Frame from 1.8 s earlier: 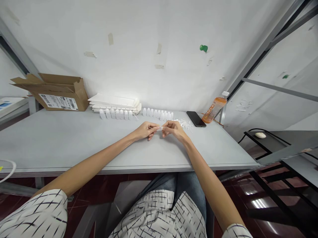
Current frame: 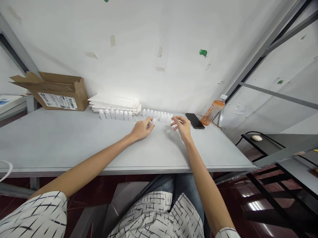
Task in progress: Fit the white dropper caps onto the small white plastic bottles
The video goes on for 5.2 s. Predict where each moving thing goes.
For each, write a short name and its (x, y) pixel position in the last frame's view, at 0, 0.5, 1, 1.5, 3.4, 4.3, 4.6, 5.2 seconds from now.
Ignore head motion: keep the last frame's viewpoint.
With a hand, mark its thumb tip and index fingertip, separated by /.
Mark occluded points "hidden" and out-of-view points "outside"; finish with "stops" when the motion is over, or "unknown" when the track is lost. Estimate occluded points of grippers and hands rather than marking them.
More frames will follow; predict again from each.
small white plastic bottle: (152, 122) (152, 122) (151, 121) (151, 122) (145, 120) (147, 121) (152, 122) hidden
white dropper cap: hidden hidden hidden (174, 124) (149, 120) (150, 119) (154, 120) hidden
left hand: (154, 125)/(154, 122) (153, 126)/(154, 119) (151, 126)/(156, 119) (156, 122)/(155, 122) (148, 118)/(146, 119) (150, 119)/(149, 123) (152, 120)/(151, 124) (152, 121)/(152, 124)
right hand: (173, 118)/(173, 120) (180, 125)/(179, 124) (179, 128)/(176, 128) (174, 123)/(173, 126) (149, 123)/(148, 120) (150, 118)/(155, 128) (153, 117)/(158, 130) (157, 120)/(158, 127)

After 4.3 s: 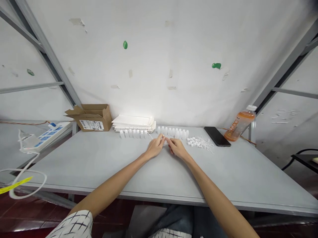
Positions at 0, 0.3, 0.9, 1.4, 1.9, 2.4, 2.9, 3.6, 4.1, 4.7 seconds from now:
small white plastic bottle: (162, 139) (167, 141) hidden hidden hidden hidden (165, 146) hidden hidden hidden
white dropper cap: (165, 139) (169, 139) hidden hidden (170, 142) (170, 144) (170, 147) hidden hidden hidden
right hand: (165, 138)/(171, 148) (168, 136)/(174, 150) (172, 139)/(173, 146) (169, 141)/(173, 152) (168, 143)/(169, 143) (168, 140)/(173, 150) stops

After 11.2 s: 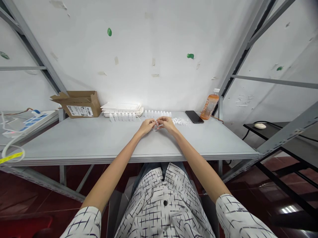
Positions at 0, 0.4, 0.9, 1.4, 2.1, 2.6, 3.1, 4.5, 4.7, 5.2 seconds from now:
small white plastic bottle: (156, 124) (156, 123) (156, 124) (155, 123) (155, 123) (148, 119) (146, 120) (103, 120) stops
white dropper cap: (158, 122) (158, 123) (157, 123) hidden hidden (149, 117) (147, 118) (103, 117) stops
left hand: (156, 123)/(157, 126) (156, 123)/(156, 126) (156, 123)/(157, 126) (156, 124)/(156, 126) (156, 123)/(157, 126) (150, 120)/(151, 117) (148, 121)/(147, 120) (109, 121)/(108, 120) (110, 122)/(107, 119) (120, 113)/(120, 111)
right hand: (156, 121)/(158, 121) (156, 121)/(157, 122) (156, 122)/(157, 122) (156, 122)/(157, 122) (155, 121)/(156, 122) (162, 118)/(160, 117) (162, 120)/(158, 122) (161, 122)/(158, 124) (162, 122)/(158, 124) (163, 117)/(163, 113)

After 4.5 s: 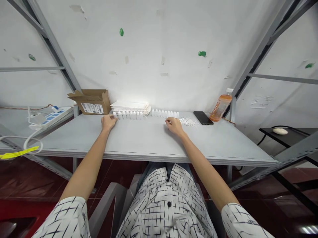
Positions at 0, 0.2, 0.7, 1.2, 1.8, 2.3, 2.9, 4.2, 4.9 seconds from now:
small white plastic bottle: (178, 115) (178, 115) hidden hidden (159, 120) (154, 119) (153, 119) stops
left hand: (117, 119)/(116, 118) (118, 119)/(116, 117) (128, 112)/(128, 110) (154, 118)/(155, 120) (157, 121)/(156, 120) (154, 121)/(153, 119) (152, 122)/(152, 119) stops
right hand: (168, 122)/(165, 124) (168, 122)/(165, 124) (170, 117)/(170, 112) (169, 116)/(168, 113) (157, 117)/(162, 119) (175, 109)/(174, 112) (191, 120)/(190, 119) (191, 113)/(190, 114) (192, 112)/(191, 113)

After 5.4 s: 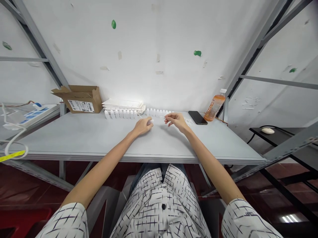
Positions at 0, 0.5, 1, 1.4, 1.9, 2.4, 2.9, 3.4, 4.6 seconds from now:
small white plastic bottle: (150, 122) (153, 124) (155, 125) (155, 124) (153, 124) (154, 125) (156, 125) stops
small translucent dropper tip: (165, 118) (159, 121) stops
left hand: (151, 124)/(151, 124) (153, 126)/(153, 126) (157, 126)/(157, 123) (158, 123)/(158, 123) (156, 125)/(155, 124) (155, 126)/(154, 124) (155, 126)/(155, 126) (159, 127)/(157, 125) (159, 125)/(159, 122)
right hand: (165, 117)/(166, 118) (159, 123)/(161, 123) (158, 124)/(159, 125) (159, 123)/(160, 125) (159, 123)/(160, 125) (159, 123)/(160, 125) (158, 124)/(159, 126) (159, 122)/(160, 125) (160, 124)/(163, 123)

